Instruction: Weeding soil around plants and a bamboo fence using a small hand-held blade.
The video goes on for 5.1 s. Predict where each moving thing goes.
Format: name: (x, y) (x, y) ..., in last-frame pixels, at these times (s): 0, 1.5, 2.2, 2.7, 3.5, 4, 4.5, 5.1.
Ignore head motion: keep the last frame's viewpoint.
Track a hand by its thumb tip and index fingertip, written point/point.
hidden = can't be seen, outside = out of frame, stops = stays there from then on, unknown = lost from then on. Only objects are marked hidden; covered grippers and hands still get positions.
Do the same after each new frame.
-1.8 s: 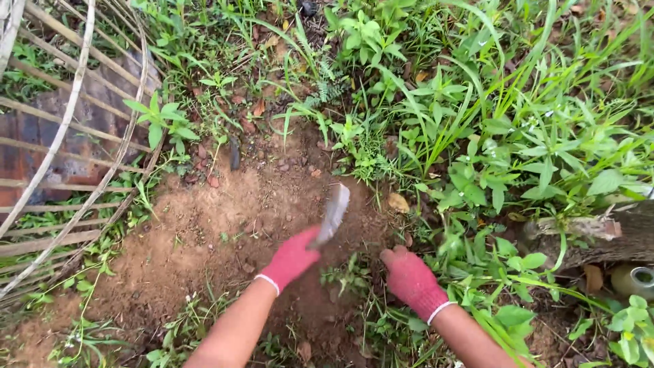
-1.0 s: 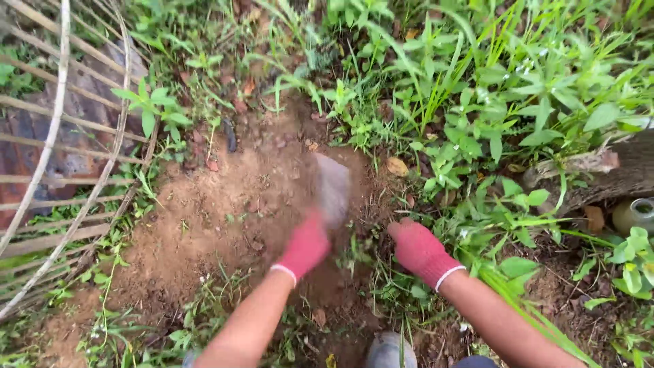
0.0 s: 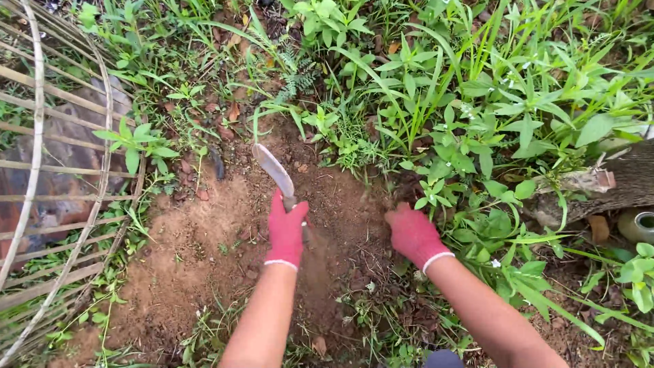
small curved weeding knife: (278, 177) (340, 161) (358, 157) (392, 251) (315, 209) (372, 276) (354, 254) (401, 251)
bunch of cut weeds: (386, 305) (386, 305) (391, 307) (394, 318) (427, 365) stops
left hand: (305, 205)/(288, 186) (348, 210)/(344, 176) (361, 212)/(366, 187) (356, 261)/(386, 244) (330, 247)/(321, 225) (338, 299)/(358, 271) (345, 278)/(346, 249) (371, 274)/(386, 249)
right hand: (399, 230)/(391, 221) (424, 236)/(428, 234) (434, 260)/(434, 259) (441, 296)/(441, 293) (422, 281)/(420, 276) (441, 325)/(433, 311) (384, 260)/(381, 235) (432, 294)/(431, 288)

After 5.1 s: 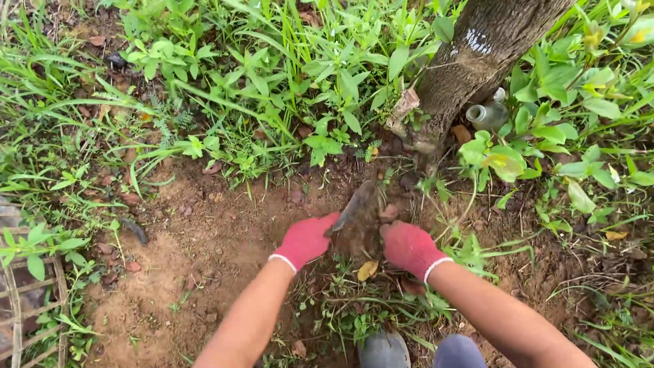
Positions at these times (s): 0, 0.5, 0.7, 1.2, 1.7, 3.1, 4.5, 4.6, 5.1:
small curved weeding knife: (350, 210) (302, 161) (343, 218) (356, 201) (340, 158) (349, 188) (320, 259) (317, 269) (343, 252)
bunch of cut weeds: (370, 302) (370, 302) (370, 302) (370, 302) (370, 302) (370, 302) (388, 290) (395, 288) (382, 300)
left hand: (327, 239)/(337, 212) (312, 208)/(308, 179) (314, 242)/(334, 217) (330, 204)/(335, 184) (334, 204)/(342, 178) (322, 227)/(339, 205) (286, 269)/(300, 243) (288, 288)/(310, 272) (308, 276)/(333, 251)
right hand: (390, 240)/(389, 235) (390, 242)/(391, 237) (393, 246)/(392, 239) (391, 259)/(392, 250) (390, 259)/(390, 248) (398, 260)/(398, 253) (469, 261)/(458, 237) (462, 254)/(451, 226) (431, 297)/(417, 276)

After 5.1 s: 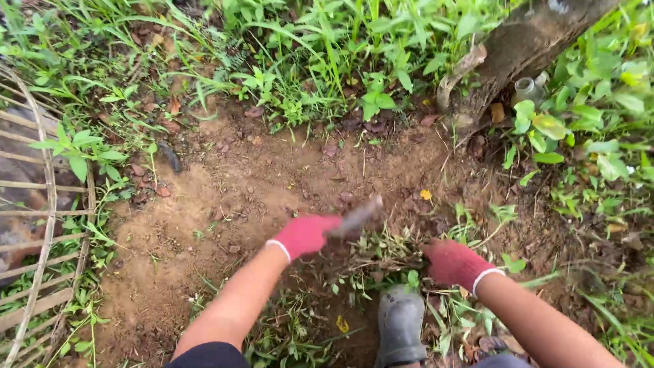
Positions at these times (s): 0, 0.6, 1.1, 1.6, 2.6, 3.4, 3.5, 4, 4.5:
small curved weeding knife: (356, 218) (346, 231) (359, 186) (370, 142) (392, 228) (329, 219) (308, 203) (275, 167) (349, 173)
bunch of cut weeds: (393, 261) (420, 261) (420, 261) (420, 261) (420, 261) (376, 263) (363, 259) (293, 291) (285, 290)
left hand: (320, 237)/(345, 216) (320, 245)/(338, 225) (333, 217)/(345, 192) (364, 178)/(361, 152) (364, 240)/(387, 226) (312, 256)/(313, 239) (297, 244)/(300, 226) (278, 208)/(268, 184) (346, 219)/(346, 194)
right hand: (436, 268)/(423, 249) (421, 232)/(421, 224) (429, 178)/(420, 157) (465, 190)/(463, 184) (437, 173)/(445, 159) (397, 239)/(399, 230) (369, 235)/(369, 230) (339, 232)/(340, 214) (431, 228)/(443, 220)

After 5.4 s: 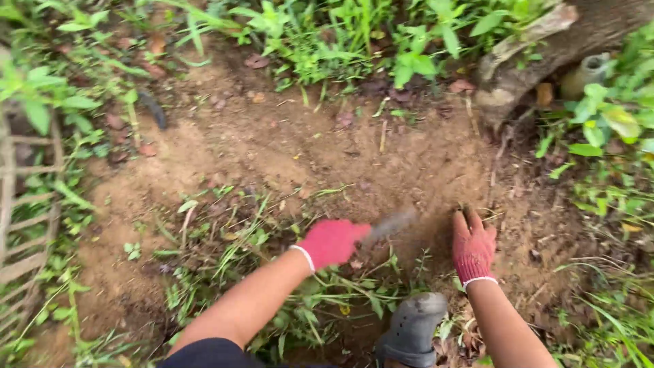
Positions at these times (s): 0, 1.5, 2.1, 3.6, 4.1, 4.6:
small curved weeding knife: (386, 226) (179, 47) (147, 65) (243, 12) (291, 22) (264, 64)
left hand: (350, 246)/(366, 232) (181, 105)/(183, 90) (171, 97)/(161, 92) (239, 45)/(232, 16) (263, 55)/(284, 28) (244, 95)/(258, 65)
right hand: (462, 214)/(475, 210) (329, 126)/(322, 116) outside (342, 69)/(346, 70) (348, 76)/(353, 78) (353, 66)/(357, 64)

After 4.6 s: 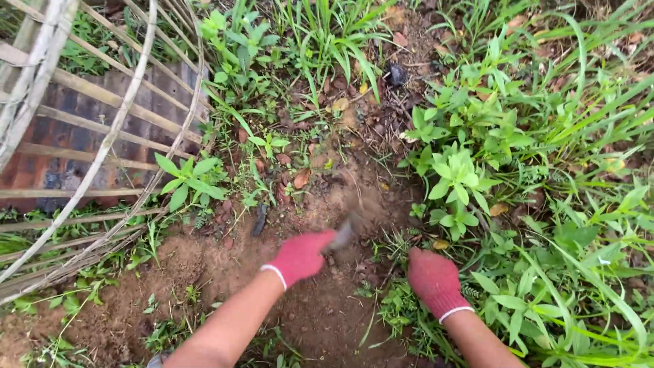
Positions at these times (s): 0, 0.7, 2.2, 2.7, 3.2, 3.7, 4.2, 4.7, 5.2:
small curved weeding knife: (342, 235) (263, 217) (256, 198) (306, 224) (295, 214) (295, 176) (305, 171) (308, 165) (320, 170)
weed with long pointed leaves: (189, 179) (189, 179) (301, 170) (343, 164) (396, 181) stops
left hand: (313, 255)/(336, 230) (270, 248)/(262, 230) (267, 239)/(264, 211) (288, 245)/(297, 216) (282, 257)/(284, 225) (289, 210)/(289, 182) (304, 204)/(312, 183) (301, 197)/(301, 170) (315, 206)/(313, 176)
right hand: (415, 263)/(418, 260) (411, 250)/(411, 237) (329, 236)/(347, 207) (332, 235)/(354, 206) (332, 230)/(351, 199) (346, 233)/(369, 206) (345, 235)/(369, 208) stops

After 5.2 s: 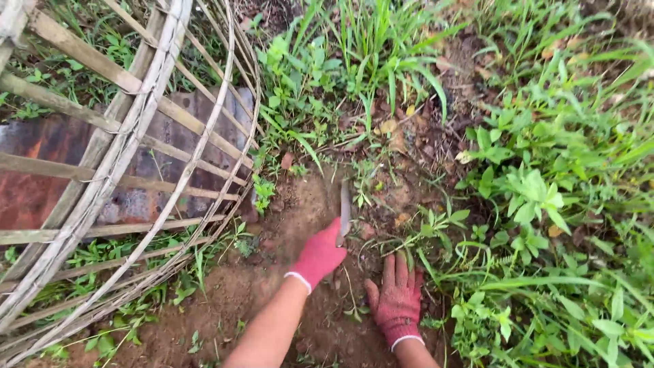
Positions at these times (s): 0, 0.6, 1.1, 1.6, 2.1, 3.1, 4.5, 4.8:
small curved weeding knife: (344, 211) (353, 205) (351, 178) (360, 181) (347, 157) (358, 152) (336, 188) (335, 186)
left hand: (340, 249)/(336, 216) (342, 239)/(352, 212) (343, 215)/(341, 186) (348, 211)/(354, 183) (344, 197)/(345, 178) (359, 191)/(353, 164) (327, 227)/(328, 196) (339, 227)/(333, 200)
right hand: (367, 282)/(394, 255) (367, 284)/(392, 258) (369, 287)/(393, 260) (366, 290)/(392, 260) (367, 297)/(391, 269) stops

